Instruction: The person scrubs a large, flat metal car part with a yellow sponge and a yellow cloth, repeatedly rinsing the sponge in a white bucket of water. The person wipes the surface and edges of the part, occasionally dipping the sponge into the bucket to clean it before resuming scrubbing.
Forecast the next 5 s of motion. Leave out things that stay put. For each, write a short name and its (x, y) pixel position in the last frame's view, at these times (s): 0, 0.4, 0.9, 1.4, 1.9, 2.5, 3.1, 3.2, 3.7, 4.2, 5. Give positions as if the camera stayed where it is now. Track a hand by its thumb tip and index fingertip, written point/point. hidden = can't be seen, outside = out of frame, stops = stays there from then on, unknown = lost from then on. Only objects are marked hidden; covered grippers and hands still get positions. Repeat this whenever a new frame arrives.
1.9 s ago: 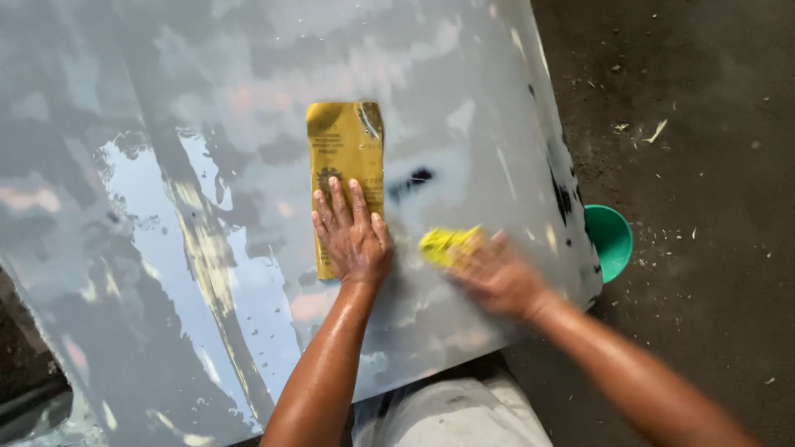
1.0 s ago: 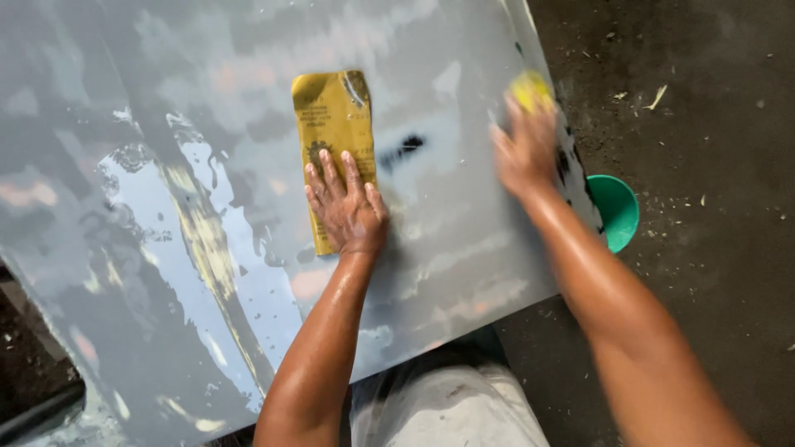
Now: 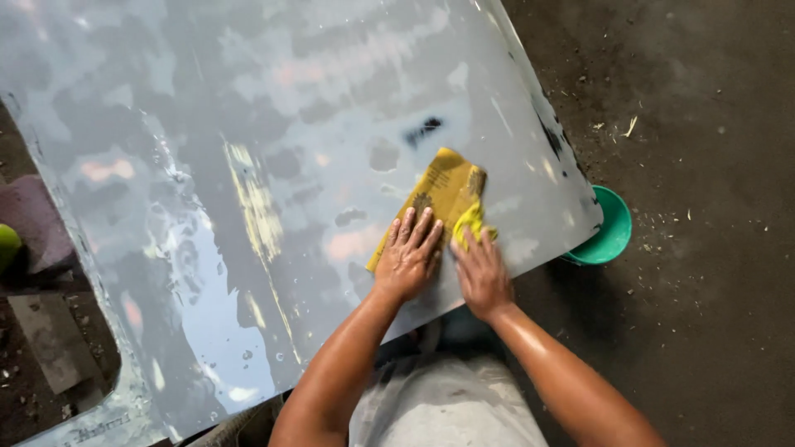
yellow sandpaper sheet: (430, 209) (429, 210) (535, 127) (491, 171) (438, 193) (467, 204) stops
yellow and dark blue cloth: (472, 230) (534, 184) (536, 171) (470, 215) (526, 230) (598, 121) (786, 67) outside (769, 57) outside hidden
left hand: (437, 252)/(438, 220) (445, 252)/(437, 220) (541, 144)/(535, 134) (494, 195)/(468, 176) (496, 234)/(477, 212) (640, 99)/(589, 67) outside/(788, 71) outside outside outside outside/(786, 56)
right hand: (465, 258)/(466, 232) (517, 206)/(518, 191) (541, 150)/(529, 155) (482, 184)/(472, 193) (537, 204)/(531, 210) (629, 116)/(607, 111) (741, 127)/(736, 89) (726, 119)/(726, 92) (689, 109)/(692, 98) (722, 129)/(725, 106) (662, 125)/(673, 108)

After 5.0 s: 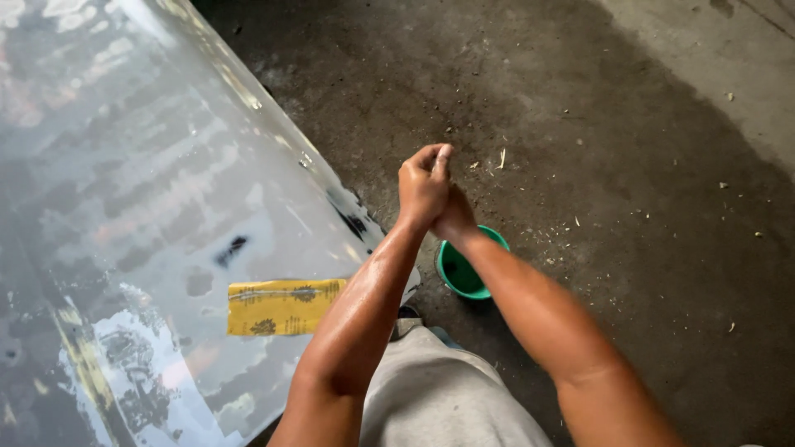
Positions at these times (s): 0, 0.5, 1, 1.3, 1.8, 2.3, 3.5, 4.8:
yellow and dark blue cloth: hidden hidden (332, 236) (244, 306) (175, 373) (171, 357) (189, 422) (229, 359)
left hand: (449, 149)/(447, 148) (435, 152)/(437, 156) (320, 245)/(320, 231) (218, 314)/(223, 301) (131, 386)/(126, 367) (119, 419)/(101, 412) (114, 439)/(94, 431) (192, 431)/(167, 412)
right hand: (415, 203)/(426, 184) (417, 202)/(425, 190) (346, 242)/(339, 226) (269, 287)/(260, 272) (214, 356)/(200, 341) (219, 364)/(193, 346) outside (200, 377)/(214, 338)

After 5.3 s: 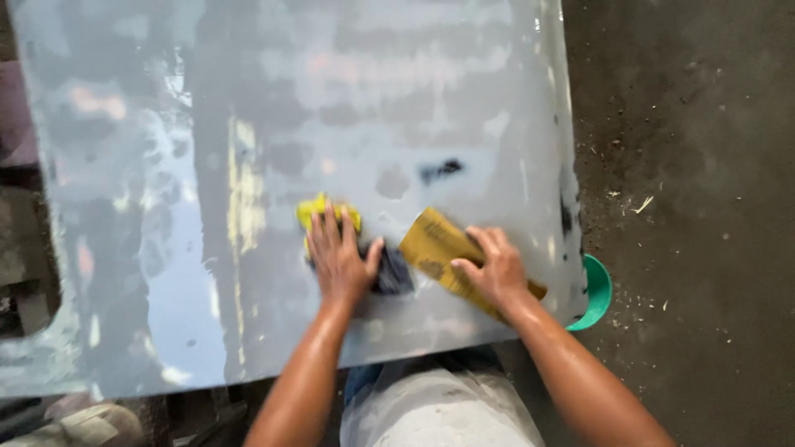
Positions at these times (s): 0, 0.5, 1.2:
yellow sandpaper sheet: (460, 261) (543, 225) (646, 231)
yellow and dark blue cloth: (350, 242) (346, 81) (531, 277)
left hand: (380, 243)/(342, 212) (384, 77)/(346, 45) (554, 317)/(573, 294)
right hand: (459, 260)/(473, 231) (560, 220)/(558, 218) (664, 239)/(669, 235)

